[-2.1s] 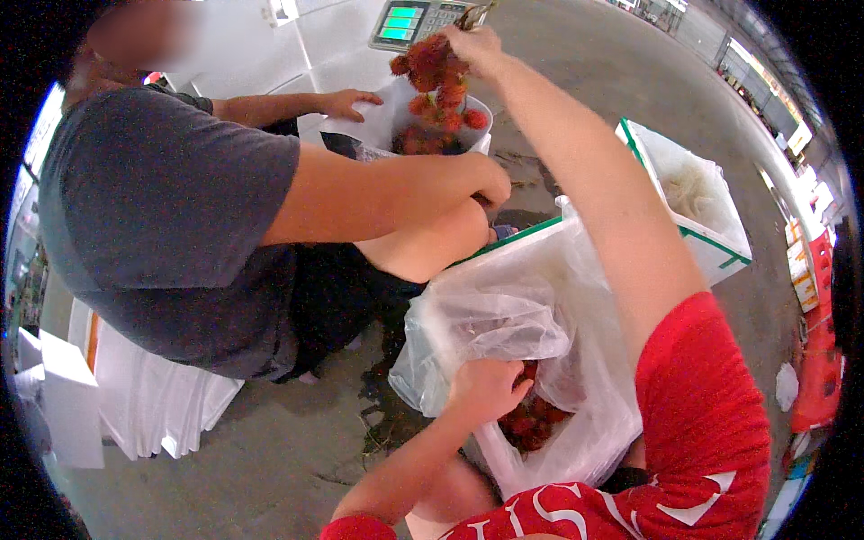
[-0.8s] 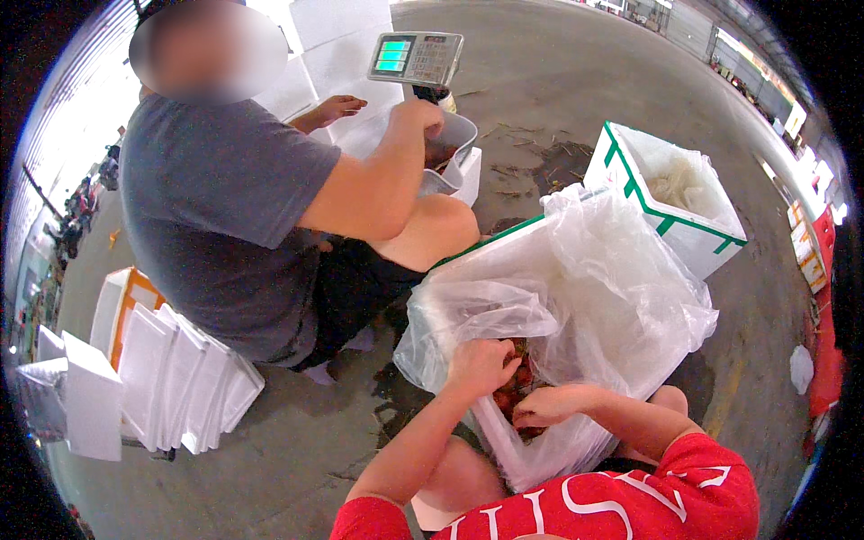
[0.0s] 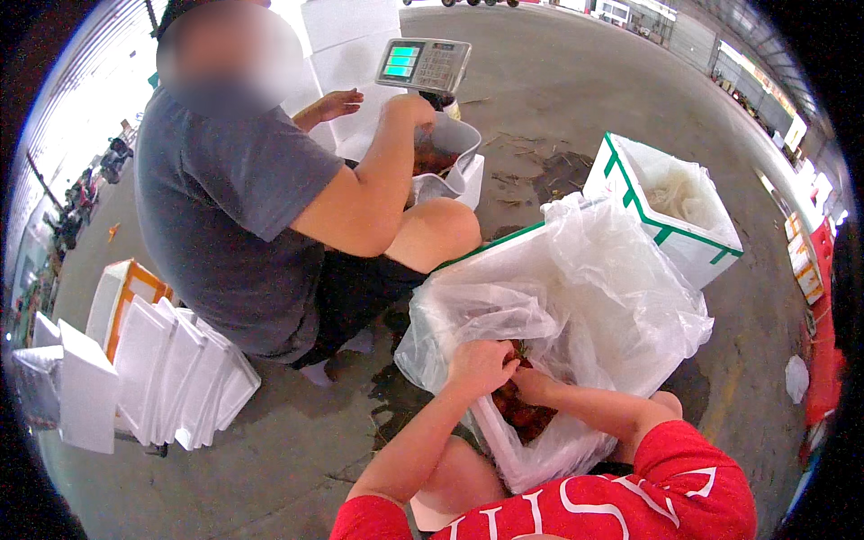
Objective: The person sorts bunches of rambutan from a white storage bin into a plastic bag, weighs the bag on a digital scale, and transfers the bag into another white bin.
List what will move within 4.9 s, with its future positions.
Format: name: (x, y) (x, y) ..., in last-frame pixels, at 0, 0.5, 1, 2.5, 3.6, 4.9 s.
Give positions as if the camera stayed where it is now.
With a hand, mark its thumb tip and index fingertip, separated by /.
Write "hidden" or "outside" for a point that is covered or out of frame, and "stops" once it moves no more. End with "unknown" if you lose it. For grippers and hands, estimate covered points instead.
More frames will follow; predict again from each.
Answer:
translucent plastic bag of rambutan: (513, 375) (522, 378) (529, 374) (546, 370) (526, 363) (524, 380)
small bunch of rambutan: hidden (525, 361) (598, 277) hidden hidden hidden
left hand: (518, 363)/(507, 355) (514, 357)/(507, 350) (520, 358)/(515, 352) (556, 360)/(557, 340) (554, 415)/(554, 404) (495, 306)/(479, 285)
right hand: (519, 398)/(509, 378) (529, 364)/(525, 350) (621, 252)/(583, 241) (579, 311)/(566, 314) (572, 324)/(560, 329) (569, 401)/(566, 375)

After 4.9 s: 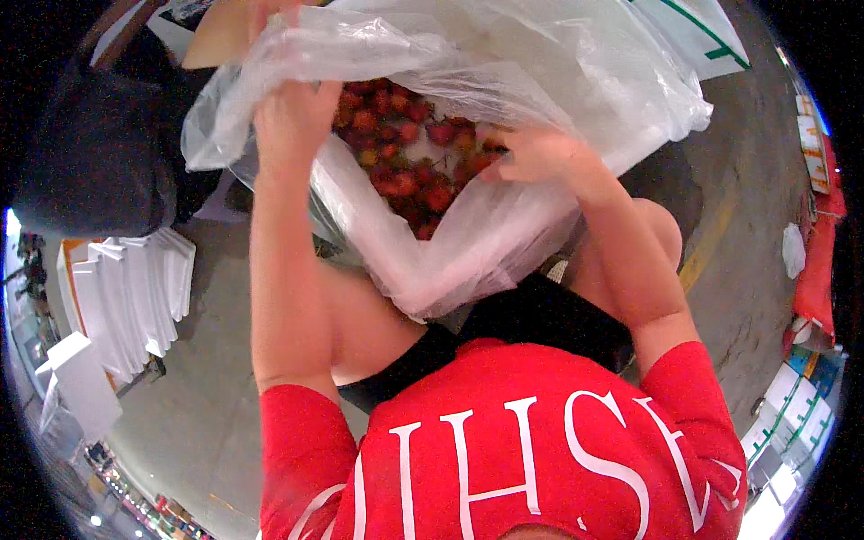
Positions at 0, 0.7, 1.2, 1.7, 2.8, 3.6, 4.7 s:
translucent plastic bag of rambutan: (405, 148) (472, 162) (458, 145) (444, 139) (435, 129) (455, 169) (439, 124)
right hand: (488, 173)/(485, 138) (556, 203)/(555, 196) (505, 239)/(484, 206) (517, 260)/(498, 231) (543, 111)/(548, 114) (574, 141)/(577, 120) (473, 230)/(490, 228)

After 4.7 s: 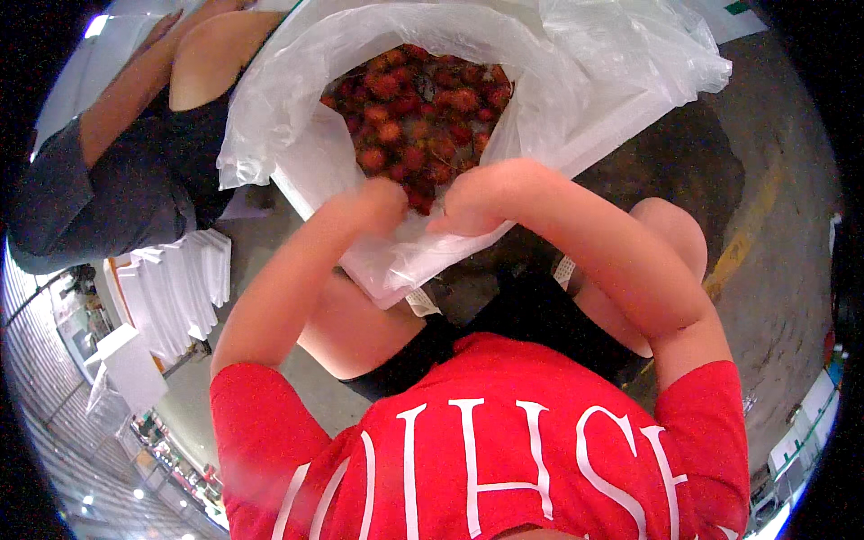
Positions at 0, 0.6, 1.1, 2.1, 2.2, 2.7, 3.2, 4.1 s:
translucent plastic bag of rambutan: (412, 119) (410, 117) (422, 123) (464, 117) (448, 115) (414, 103) (421, 111) (401, 132)
left hand: (383, 232)/(394, 226) (404, 221)/(406, 210) (491, 82)/(497, 61) (493, 96)/(496, 68) (480, 92)/(482, 64) (401, 45)/(405, 32) (480, 264)/(502, 237) (214, 65)/(218, 54)
right hand: (438, 230)/(468, 223) (427, 232)/(467, 221) (463, 206)/(497, 199) (485, 191)/(513, 183) (472, 195)/(500, 185) (490, 89)/(490, 55) (534, 29)/(535, 9) (540, 72)/(525, 42)

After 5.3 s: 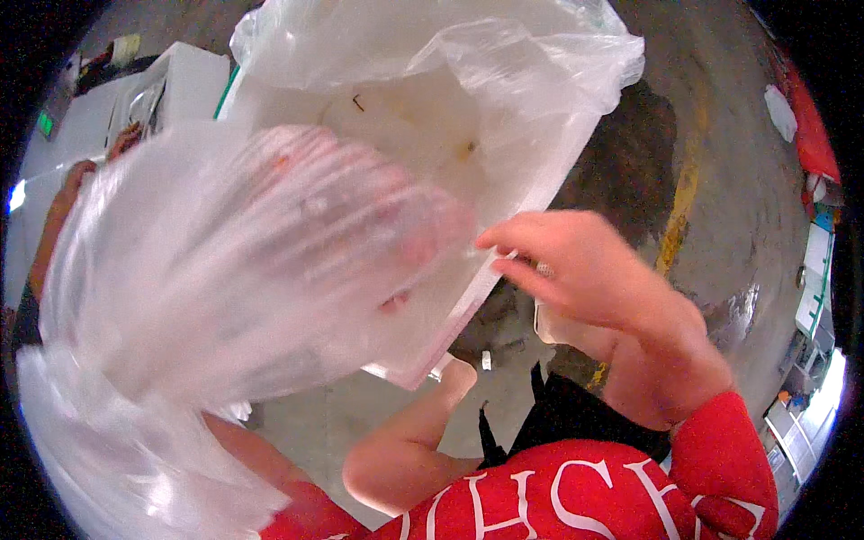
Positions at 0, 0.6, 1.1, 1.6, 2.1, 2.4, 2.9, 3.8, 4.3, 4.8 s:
translucent plastic bag of rambutan: (250, 270) (270, 450) outside outside (709, 510) (700, 509) (651, 536) (618, 512) (615, 502) (616, 496)
left hand: (250, 328)/(245, 307) (341, 512)/(337, 498) outside outside (707, 522)/(709, 516) (711, 514)/(713, 509) (674, 536)/(672, 534) (626, 518)/(624, 514) (627, 509)/(627, 503) (635, 516)/(630, 517)
right hand: (513, 260)/(508, 242) (555, 418)/(547, 403) (774, 304)/(772, 283) (170, 458)/(181, 422) outside outside outside (739, 518)/(744, 507) (680, 521)/(680, 511) (611, 478)/(598, 476)

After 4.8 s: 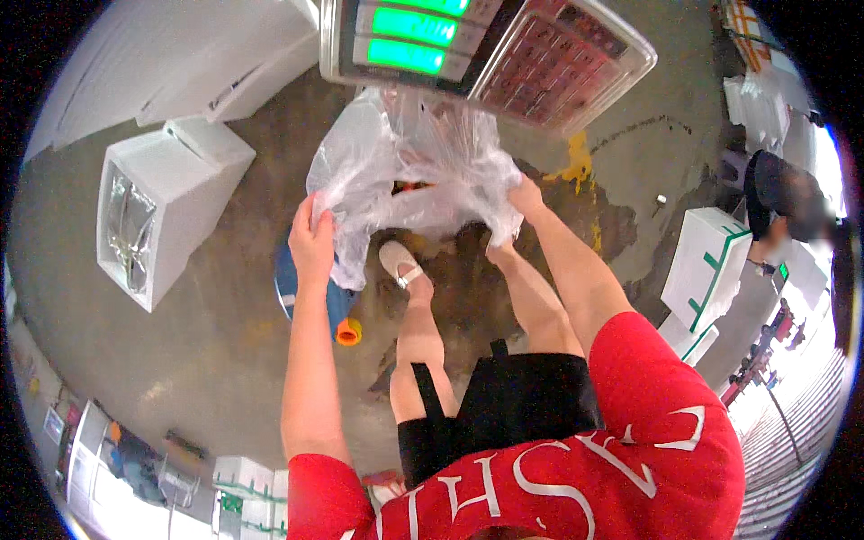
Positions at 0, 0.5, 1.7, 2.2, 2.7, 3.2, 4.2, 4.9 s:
translucent plastic bag of rambutan: (409, 169) (403, 177) (414, 170) (414, 170) (414, 170) (414, 170) (434, 185) (450, 257)
left hand: (336, 211)/(326, 194) (403, 238)/(418, 228) (347, 268)/(328, 265) (346, 300)/(338, 303) (362, 286)/(343, 284) (362, 289)/(342, 287) (407, 205)/(419, 207) (426, 232)/(436, 234)
right hand: (506, 190)/(518, 171) (445, 234)/(425, 232) (536, 206)/(530, 211) (556, 208)/(546, 224) (536, 172)/(540, 185) (570, 158)/(558, 175) (466, 261)/(457, 239) (624, 386)/(618, 380)

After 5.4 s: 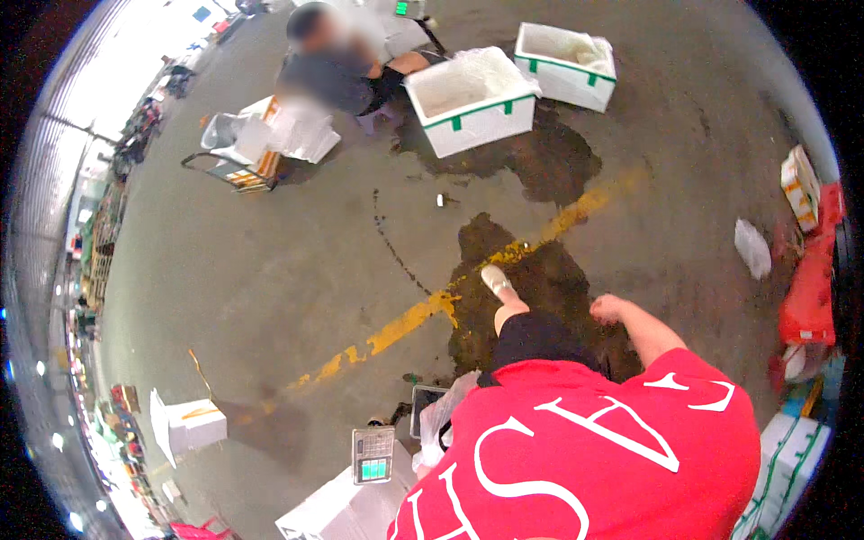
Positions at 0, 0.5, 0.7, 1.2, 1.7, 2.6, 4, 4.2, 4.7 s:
translucent plastic bag of rambutan: (443, 418) (409, 345) (389, 301) (344, 194) (379, 79) (450, 71) (446, 93) stops
left hand: (407, 422)/(415, 415) (375, 292)/(385, 288) (358, 260)/(369, 258) (315, 195)/(327, 194) (336, 64)/(348, 66) (428, 47)/(430, 49) (362, 115)/(361, 118) (358, 132)/(357, 135) (382, 145)/(383, 147)
right hand: (596, 316)/(598, 320) (610, 253)/(611, 258) (567, 163)/(571, 167) (552, 219)/(554, 227) (529, 173)/(528, 179) (550, 134)/(549, 142) (511, 92)/(512, 98) (524, 88)/(525, 95) (533, 86)/(533, 92)

